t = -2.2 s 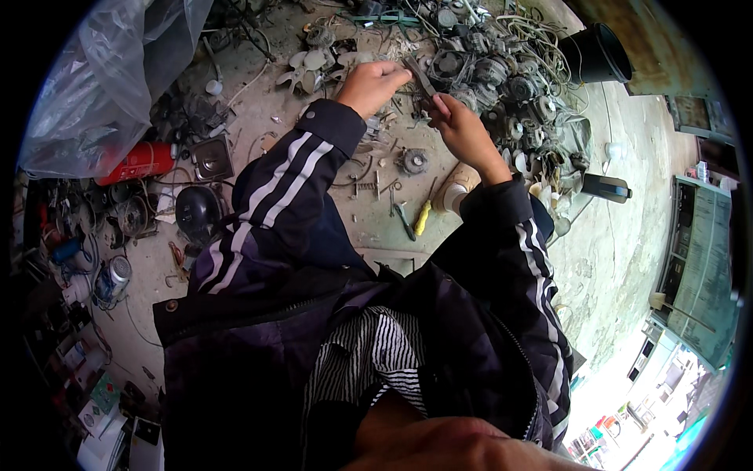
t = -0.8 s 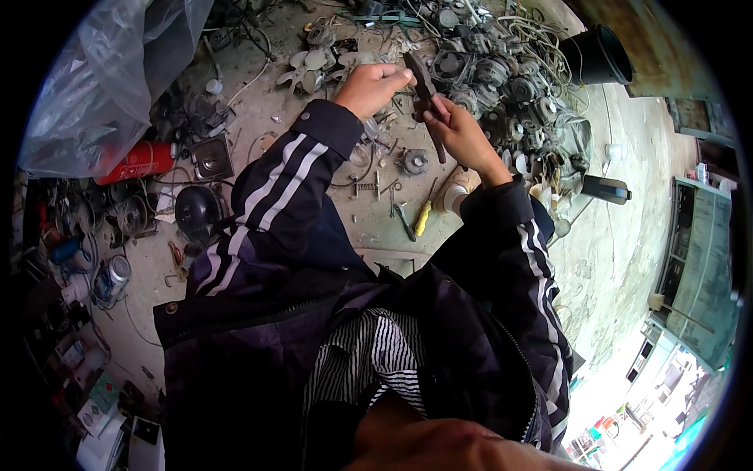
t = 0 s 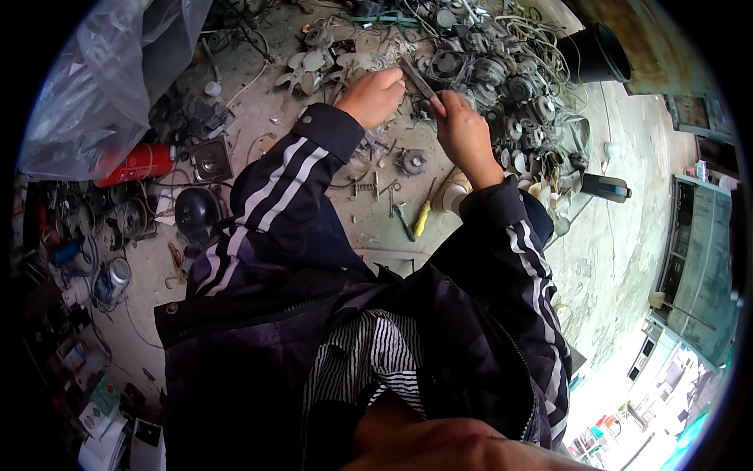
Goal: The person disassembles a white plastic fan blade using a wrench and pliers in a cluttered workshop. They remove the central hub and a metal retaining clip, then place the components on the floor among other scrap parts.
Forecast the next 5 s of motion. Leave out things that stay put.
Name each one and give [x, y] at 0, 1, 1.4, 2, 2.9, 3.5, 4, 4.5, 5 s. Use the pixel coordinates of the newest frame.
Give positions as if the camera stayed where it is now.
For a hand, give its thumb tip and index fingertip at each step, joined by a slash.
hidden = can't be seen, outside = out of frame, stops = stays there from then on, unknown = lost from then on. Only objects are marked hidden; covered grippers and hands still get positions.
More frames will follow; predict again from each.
red-handled pliers: [427, 91] [427, 85] [427, 85] [434, 85] [461, 86] [468, 82] [441, 95] [428, 93] [427, 92]
fan motor with blades and cable: [371, 141] [373, 147] [374, 147] [379, 149] [386, 143] [377, 146] [376, 142] stops
left hand: [407, 85]/[395, 92] [434, 90]/[403, 94] [434, 91]/[400, 94] [438, 95]/[401, 98] [415, 60]/[410, 87] [430, 96]/[427, 96] [409, 68]/[409, 72] [405, 67]/[403, 68] [410, 71]/[407, 74]
right hand: [434, 103]/[445, 107] [435, 113]/[436, 107] [433, 112]/[430, 107] [428, 109]/[424, 105] [437, 91]/[438, 89] [437, 89]/[447, 82] [434, 102]/[424, 106] [421, 115]/[412, 110] [422, 109]/[423, 115]

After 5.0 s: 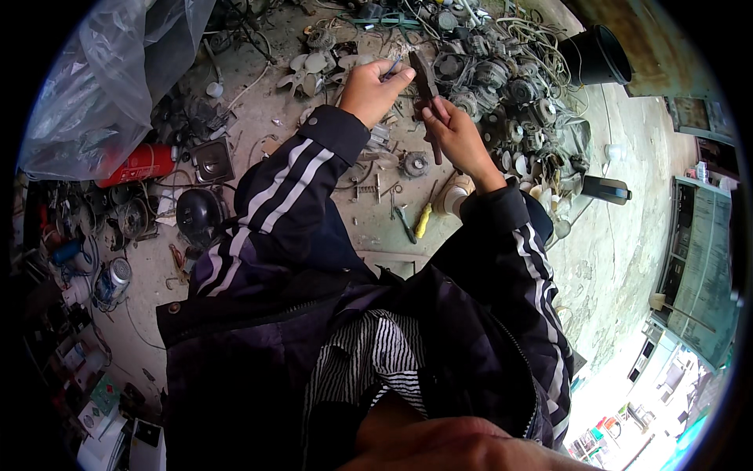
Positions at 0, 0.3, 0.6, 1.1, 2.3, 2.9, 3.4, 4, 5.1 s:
red-handled pliers: [428, 94] [427, 94] [427, 93] [431, 91] [426, 87] [450, 84] [438, 91] [447, 90] [441, 172]
fan motor with blades and cable: [375, 141] [374, 143] [374, 144] [376, 146] [380, 149] [383, 151] [383, 144] [378, 152] [411, 145]
left hand: [411, 73]/[408, 76] [409, 75]/[405, 79] [410, 76]/[405, 78] [419, 80]/[409, 85] [433, 92]/[405, 97] [436, 91]/[399, 97] [432, 82]/[395, 87] [406, 80]/[401, 79] [446, 71]/[449, 80]
right hand: [423, 112]/[424, 117] [422, 113]/[424, 119] [422, 113]/[424, 116] [428, 111]/[432, 113] [425, 110]/[431, 114] [434, 94]/[434, 102] [434, 102]/[425, 107] [441, 97]/[428, 97] [430, 174]/[433, 171]

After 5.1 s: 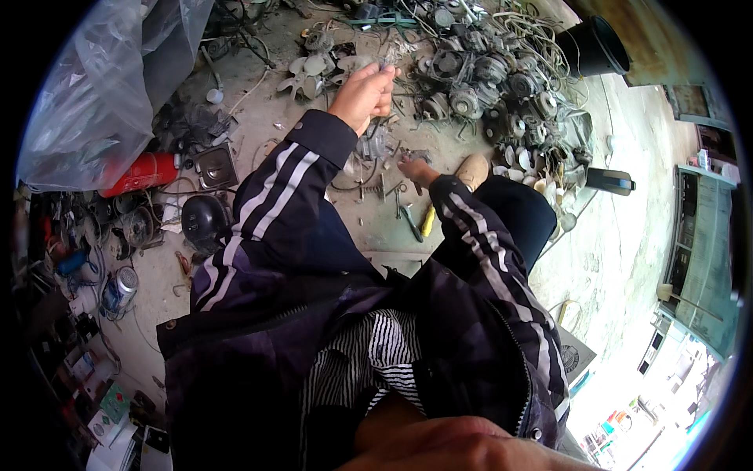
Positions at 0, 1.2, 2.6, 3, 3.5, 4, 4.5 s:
red-handled pliers: [411, 168] hidden [386, 139] hidden hidden hidden hidden
fan motor with blades and cable: [374, 146] [331, 172] [379, 122] [419, 102] [654, 132] hidden hidden
left hand: [392, 68]/[398, 75] [323, 76]/[325, 77] [368, 95]/[367, 95] [397, 92]/[398, 96] outside unknown
right hand: [401, 173]/[403, 170] [363, 131]/[357, 126] [398, 123]/[396, 123] [401, 116]/[402, 108] [655, 80]/[639, 70] [730, 209]/[724, 202] [730, 270]/[728, 275]

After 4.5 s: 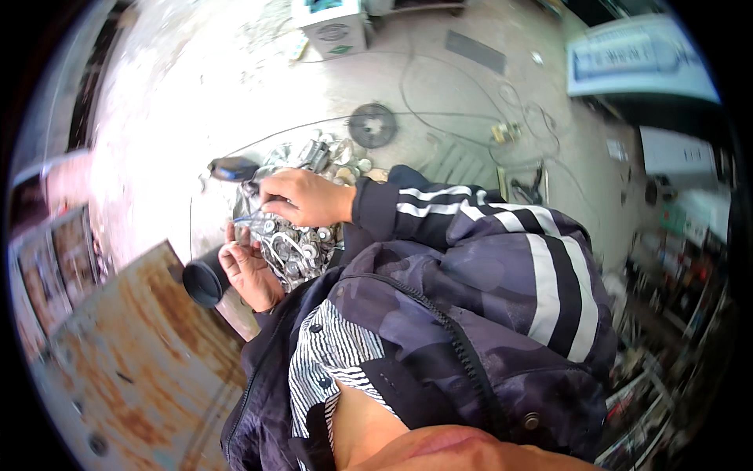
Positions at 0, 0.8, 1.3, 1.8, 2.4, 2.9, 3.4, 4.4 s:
fan motor with blades and cable: hidden hidden [371, 139] [425, 73] [269, 21] outside outside [225, 1]
left hand: [232, 247]/[236, 245] [269, 191]/[263, 177] [344, 117]/[347, 118] [389, 68]/[388, 68] [181, 88]/[183, 90] [141, 70]/[148, 71] [133, 34]/[139, 36] [178, 24]/[181, 27]
right hand: [270, 211]/[270, 202] [314, 186]/[318, 178] [388, 125]/[390, 120] [430, 57]/[426, 56] outside outside outside outside

